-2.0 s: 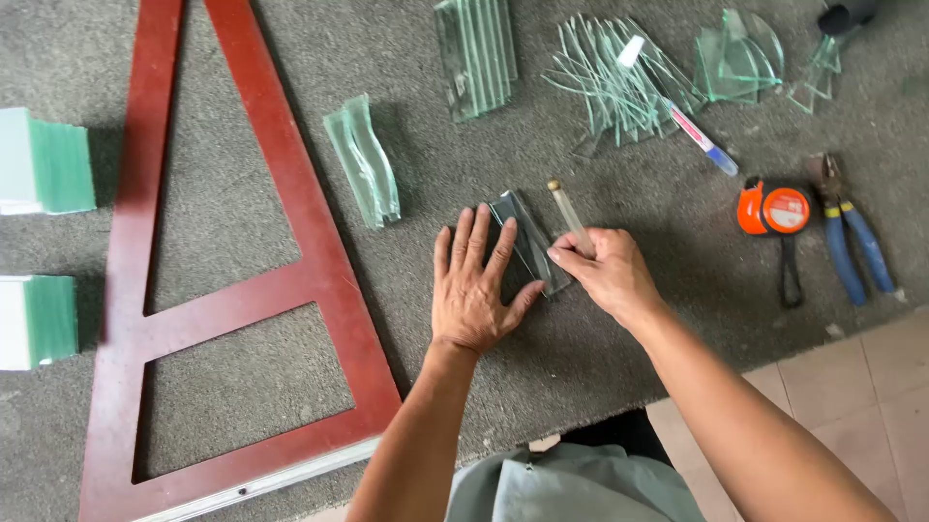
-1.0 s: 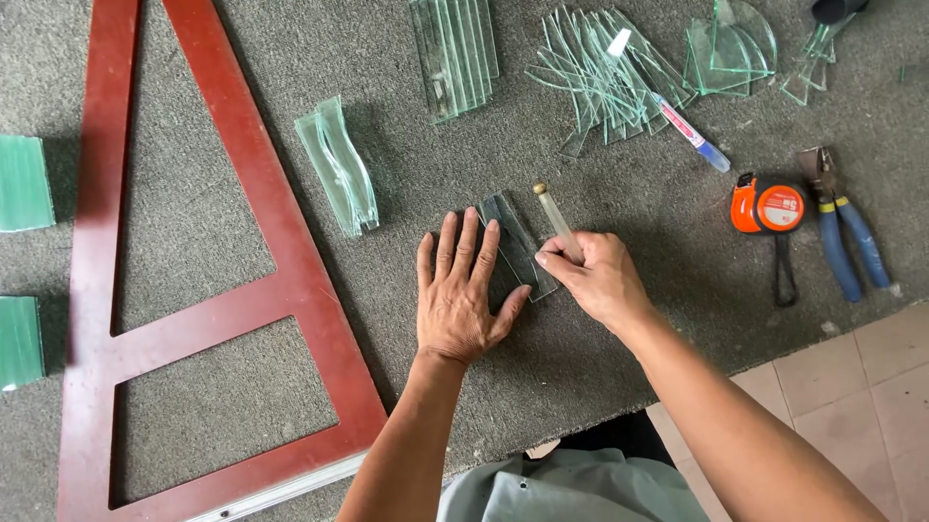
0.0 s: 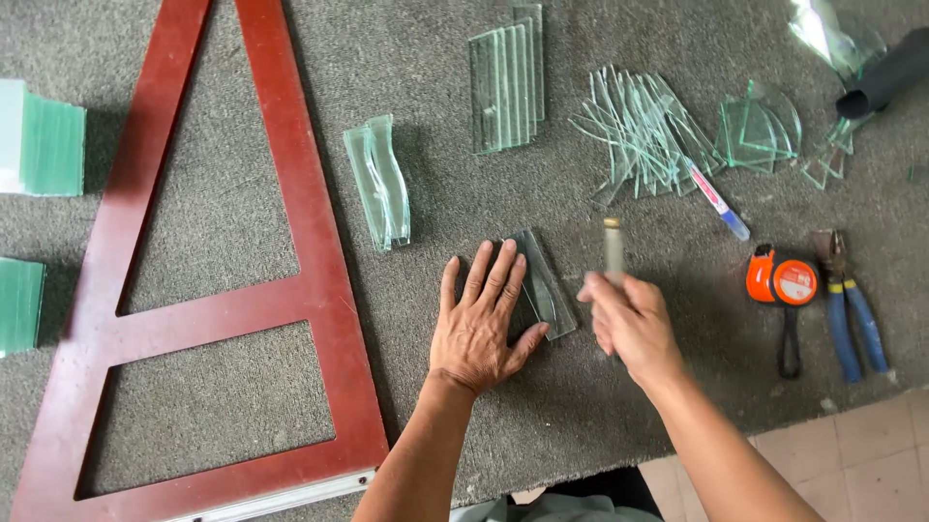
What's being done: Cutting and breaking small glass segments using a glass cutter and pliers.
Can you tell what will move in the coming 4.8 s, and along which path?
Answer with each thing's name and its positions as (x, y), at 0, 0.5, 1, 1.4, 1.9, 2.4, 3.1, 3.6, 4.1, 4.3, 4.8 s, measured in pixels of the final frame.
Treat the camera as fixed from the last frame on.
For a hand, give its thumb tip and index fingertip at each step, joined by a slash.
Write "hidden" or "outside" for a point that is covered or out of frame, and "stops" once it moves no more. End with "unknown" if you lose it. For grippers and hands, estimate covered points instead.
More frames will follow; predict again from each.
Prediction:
glass cutter with clear handle and brass end: (614, 261) (604, 276) (597, 275) (722, 257) (667, 255) (605, 260) (598, 256) (598, 254) (599, 256) (603, 267) (611, 279)
small clear glass strip: (541, 284) (542, 285) (541, 283) (547, 278) (556, 273) (552, 275) (549, 272) (545, 271) (545, 267) (545, 265) (549, 258)
left hand: (545, 329)/(523, 257) (548, 331)/(524, 256) (547, 326)/(522, 254) (554, 321)/(524, 249) (560, 322)/(534, 245) (554, 320)/(530, 241) (553, 317)/(527, 237) (553, 314)/(524, 233) unknown
right hand: (596, 280)/(584, 299) (577, 307)/(580, 308) (575, 311)/(576, 308) (681, 241)/(641, 254) (609, 240)/(609, 231) (560, 238)/(566, 235) (565, 227)/(568, 235) (560, 228)/(563, 238) (561, 228)/(566, 243) (561, 237)/(569, 256) (568, 249)/(580, 271)

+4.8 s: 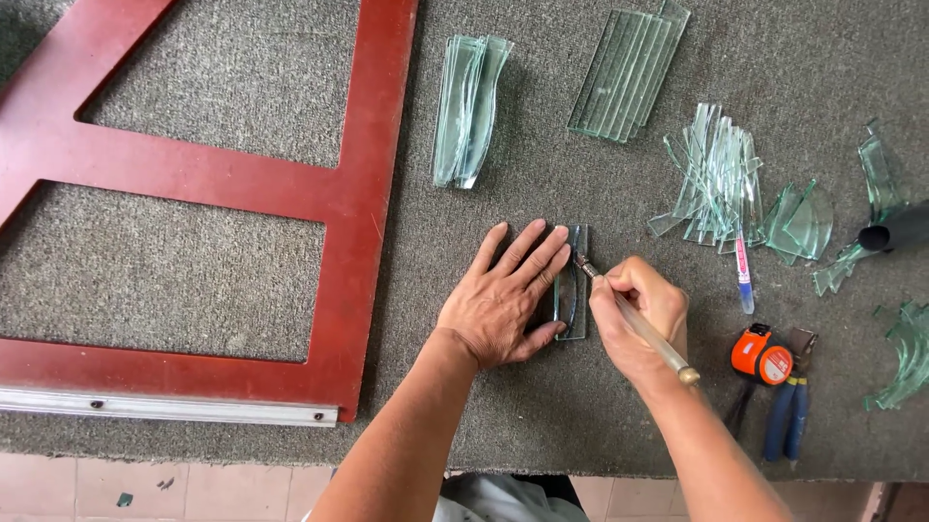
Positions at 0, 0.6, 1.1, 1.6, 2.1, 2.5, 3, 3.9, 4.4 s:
glass cutter with clear handle and brass end: (634, 318) (650, 335) (645, 349) (643, 369) (636, 399) (743, 403) (759, 480) (771, 454) (762, 451)
small clear glass strip: (572, 283) (572, 281) (568, 277) (569, 272) (577, 266) (574, 259) (511, 334) (674, 443) (673, 428)
left hand: (557, 328)/(566, 243) (555, 328)/(568, 240) (553, 323)/(564, 236) (557, 319)/(561, 234) (562, 308)/(562, 226) (565, 281)/(544, 255) (514, 344)/(499, 342) (681, 456)/(668, 458) (678, 442)/(669, 454)
right hand: (602, 280)/(609, 302) (609, 295)/(621, 321) (609, 307)/(620, 336) (606, 326)/(617, 352) (594, 358)/(609, 379) (694, 370)/(675, 378) (731, 454)/(693, 433) (758, 409)/(727, 427) (751, 408)/(719, 423)

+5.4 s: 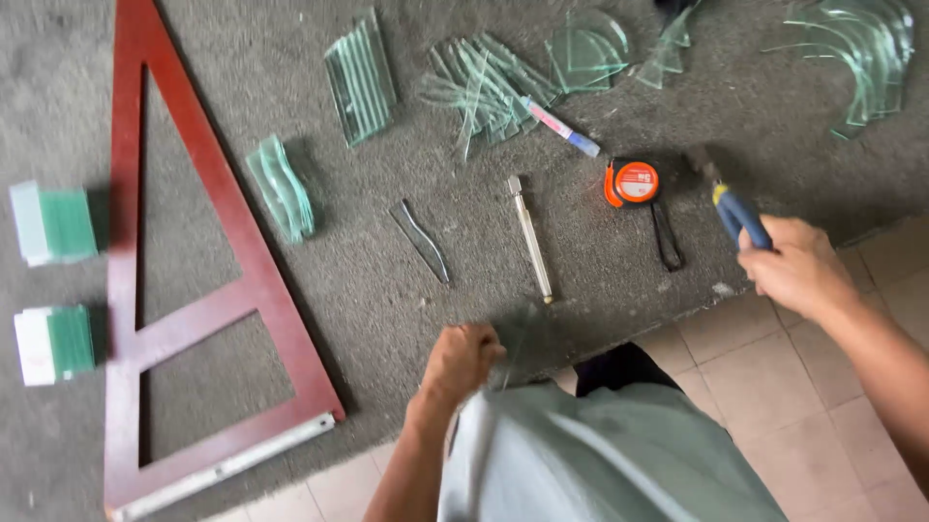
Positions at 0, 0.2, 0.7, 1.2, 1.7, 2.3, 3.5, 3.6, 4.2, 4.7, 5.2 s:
blue-handled pliers: (733, 207) (795, 325) (592, 417) (600, 412) (619, 407) (614, 389) (636, 83) (640, 82) (756, 152) (785, 174) (733, 143)
small clear glass strip: (517, 341) (526, 333) (561, 322) (560, 325) (586, 318) (586, 307) (484, 257) (472, 240) (451, 244) (473, 239) (333, 148)
left hand: (502, 348)/(496, 356) (512, 338)/(492, 330) (554, 327)/(548, 329) (550, 338)/(535, 321) (587, 279)/(554, 242) (562, 274)/(559, 261) (483, 219)/(475, 224) (464, 204)/(455, 213) (455, 229)/(433, 233) (474, 231)/(456, 233) (323, 145)/(313, 141)
right hand: (753, 258)/(745, 266) (749, 386)/(751, 381) (610, 471)/(598, 454) (610, 449)/(602, 444) (620, 445)/(617, 437) (631, 432)/(610, 409) (680, 111)/(677, 127) (669, 110)/(669, 125) (780, 197)/(770, 178) (796, 215)/(811, 193) (713, 280)/(715, 266)

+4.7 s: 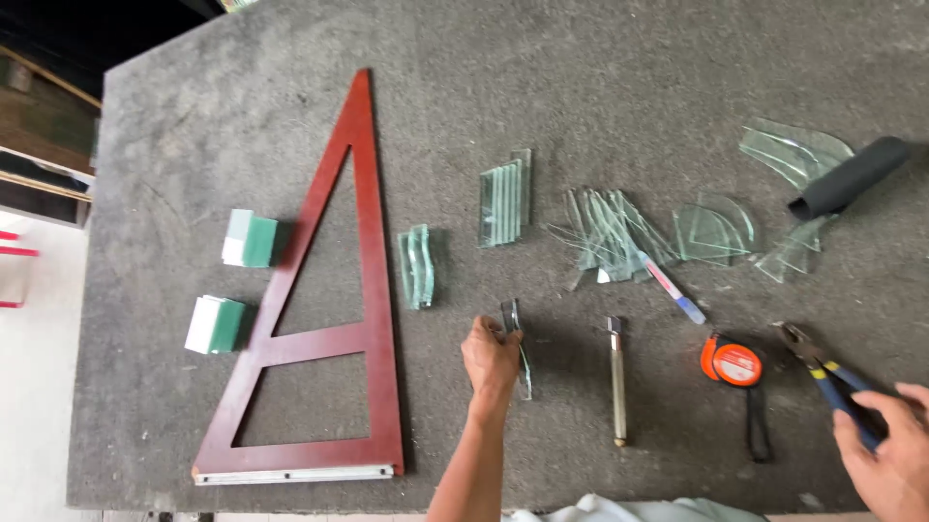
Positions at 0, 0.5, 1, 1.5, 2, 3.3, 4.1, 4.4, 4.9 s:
glass cutter with clear handle and brass end: (618, 383) (618, 383) (584, 306) (585, 330) (616, 293) (497, 291) outside outside outside
blue-handled pliers: (833, 380) (783, 334) stops
small clear glass strip: (514, 345) (415, 231) (397, 217) stops
small clear glass strip: (491, 209) (491, 209) (474, 144) (464, 156) (472, 268) (475, 296) (532, 331) stops
left hand: (516, 337)/(499, 334) (407, 226)/(400, 219) (507, 183)/(474, 175) (471, 186)/(474, 190) (483, 297)/(485, 292) (485, 305)/(479, 307) (480, 353)/(472, 354) (644, 482)/(640, 479) unknown
right hand: (845, 420)/(863, 402) (746, 457)/(751, 442) (584, 360)/(610, 324) (587, 371)/(578, 348) (615, 326)/(606, 335) (507, 316)/(511, 312) outside outside outside

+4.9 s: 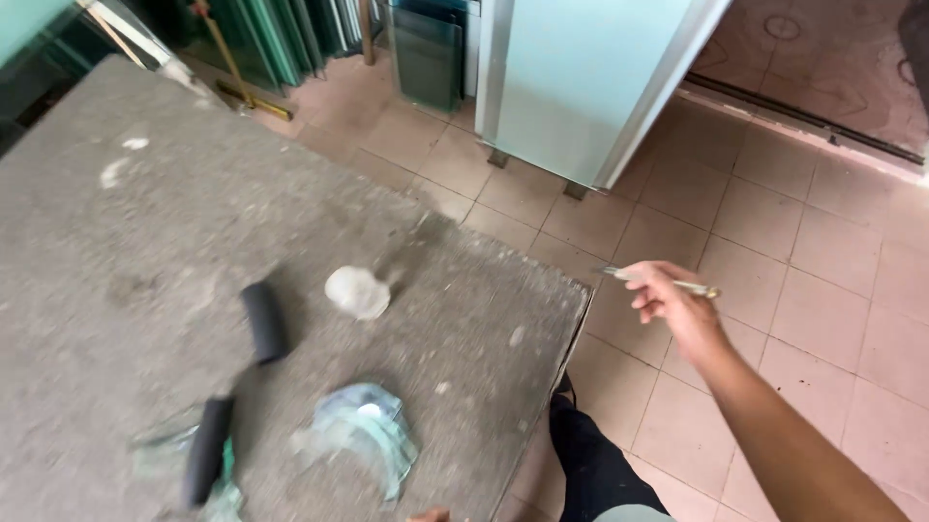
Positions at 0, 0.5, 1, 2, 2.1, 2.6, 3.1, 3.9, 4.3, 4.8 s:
glass cutter with clear handle and brass end: (662, 281) (571, 273) (541, 282) (507, 240) (484, 326) outside outside outside stops
right hand: (642, 274)/(632, 269) (563, 265)/(552, 271) (541, 286)/(534, 286) (516, 257)/(512, 262) (489, 324)/(483, 328) outside outside outside stops

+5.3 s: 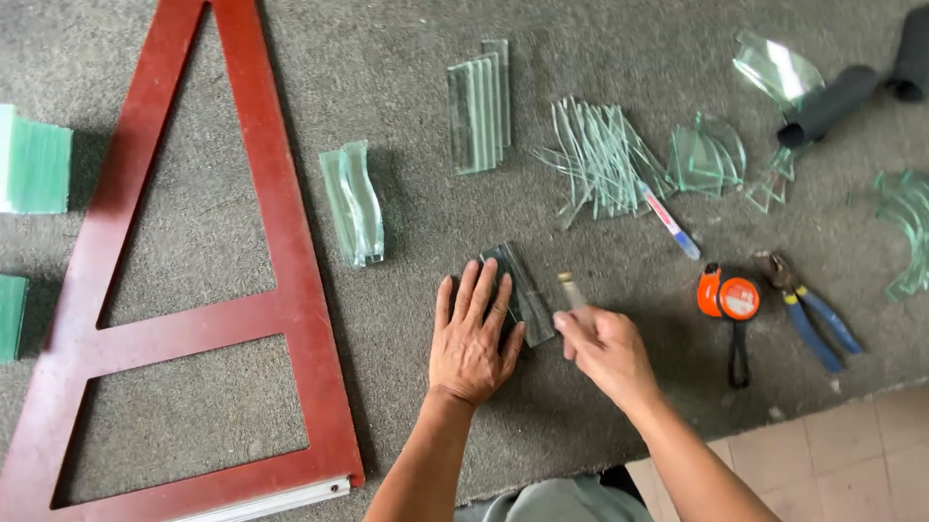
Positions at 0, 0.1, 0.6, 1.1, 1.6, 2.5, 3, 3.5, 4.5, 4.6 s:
glass cutter with clear handle and brass end: (576, 302) (630, 286) (613, 279) (574, 273) (570, 267) (570, 266) (559, 277) (560, 282) (575, 308) (579, 312)
small clear glass strip: (521, 294) (516, 295) (504, 303) (497, 302) (497, 299) (494, 295) stops
right hand: (561, 316)/(561, 348) (591, 295)/(574, 320) (559, 269)/(559, 263) (528, 258)/(536, 256) (527, 250)/(535, 252) (531, 247)/(537, 255) (523, 252)/(528, 266) (526, 259)/(534, 276) (533, 284)/(556, 302) (535, 284)/(558, 303)

